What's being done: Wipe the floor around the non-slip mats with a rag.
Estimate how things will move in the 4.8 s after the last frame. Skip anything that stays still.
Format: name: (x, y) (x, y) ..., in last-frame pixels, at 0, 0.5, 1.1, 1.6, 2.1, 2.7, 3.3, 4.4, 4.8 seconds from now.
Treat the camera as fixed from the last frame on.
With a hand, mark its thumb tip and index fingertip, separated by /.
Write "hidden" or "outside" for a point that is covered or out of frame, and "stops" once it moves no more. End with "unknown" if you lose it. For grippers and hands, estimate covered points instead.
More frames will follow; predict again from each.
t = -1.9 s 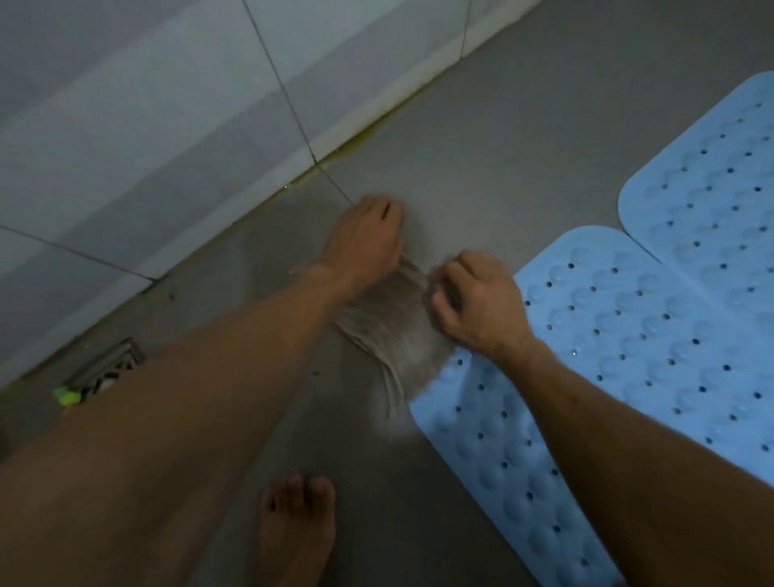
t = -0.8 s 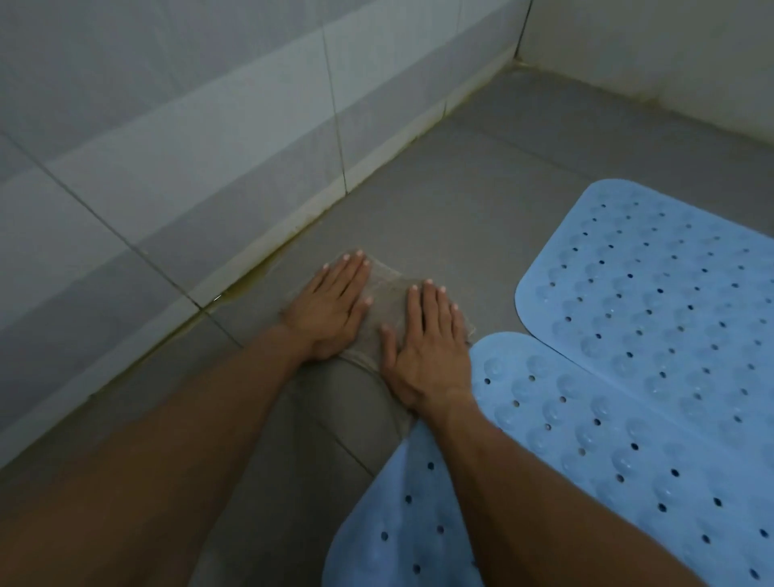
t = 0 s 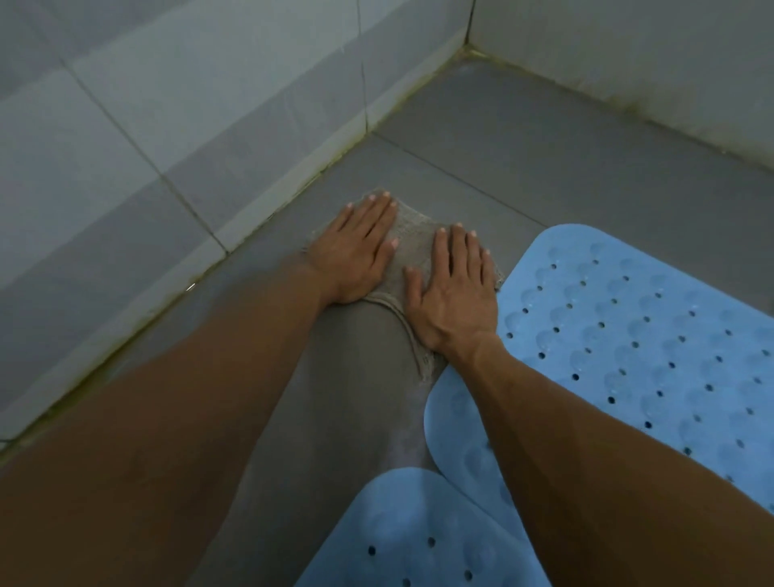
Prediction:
grey-brown rag: (409, 260) (409, 255) (489, 157) (569, 164) (767, 248) outside outside outside outside
left hand: (393, 241)/(391, 203) (392, 240)/(391, 204) (480, 139)/(473, 114) (565, 146)/(545, 123) (759, 226)/(725, 193) outside outside outside outside
right hand: (415, 265)/(448, 227) (416, 263)/(450, 231) (497, 164)/(523, 139) (589, 163)/(606, 138) outside outside outside outside outside

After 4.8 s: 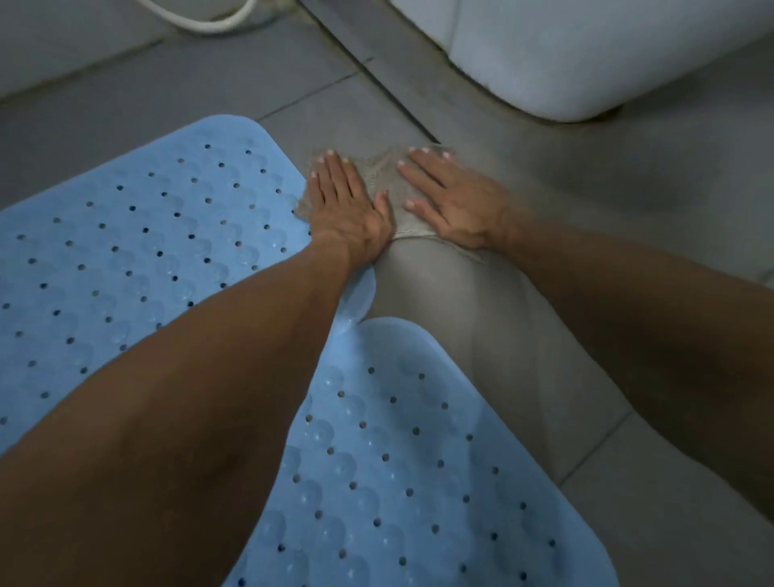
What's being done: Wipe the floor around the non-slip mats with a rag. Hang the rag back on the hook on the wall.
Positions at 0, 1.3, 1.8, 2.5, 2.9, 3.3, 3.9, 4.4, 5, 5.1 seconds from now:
grey-brown rag: (389, 196) (662, 473) (674, 483) (693, 518) (692, 515) outside outside outside outside outside
left hand: (378, 191)/(340, 162) (644, 470)/(602, 403) (658, 490)/(620, 417) (689, 519)/(640, 442) (681, 509)/(637, 436) outside/(675, 532) outside outside outside outside
right hand: (410, 205)/(408, 168) (694, 510)/(687, 437) (692, 510)/(693, 442) (734, 548)/(732, 473) (732, 552)/(729, 475) outside outside outside outside outside

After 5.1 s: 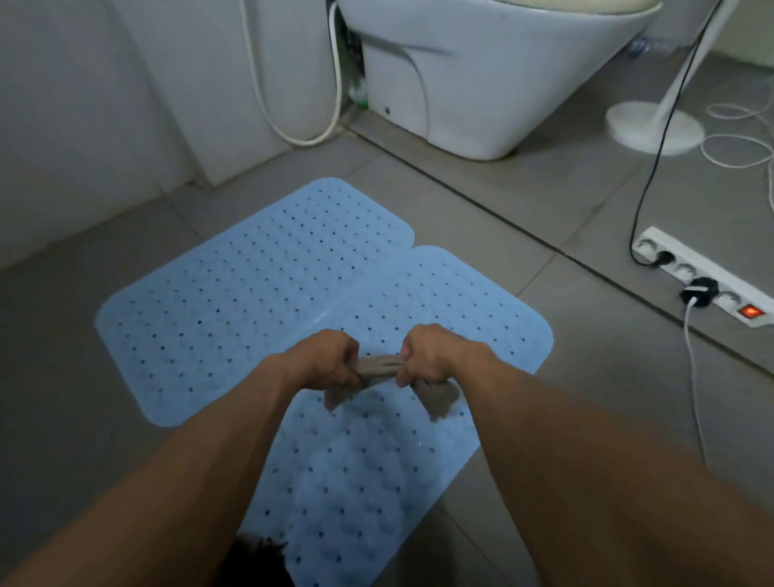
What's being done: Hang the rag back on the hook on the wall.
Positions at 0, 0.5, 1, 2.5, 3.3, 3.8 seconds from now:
grey-brown rag: (381, 375) (462, 127) hidden hidden hidden hidden
left hand: (356, 380)/(350, 368) (463, 140)/(420, 122) unknown
right hand: (397, 384)/(408, 374) (501, 142)/(521, 132) unknown

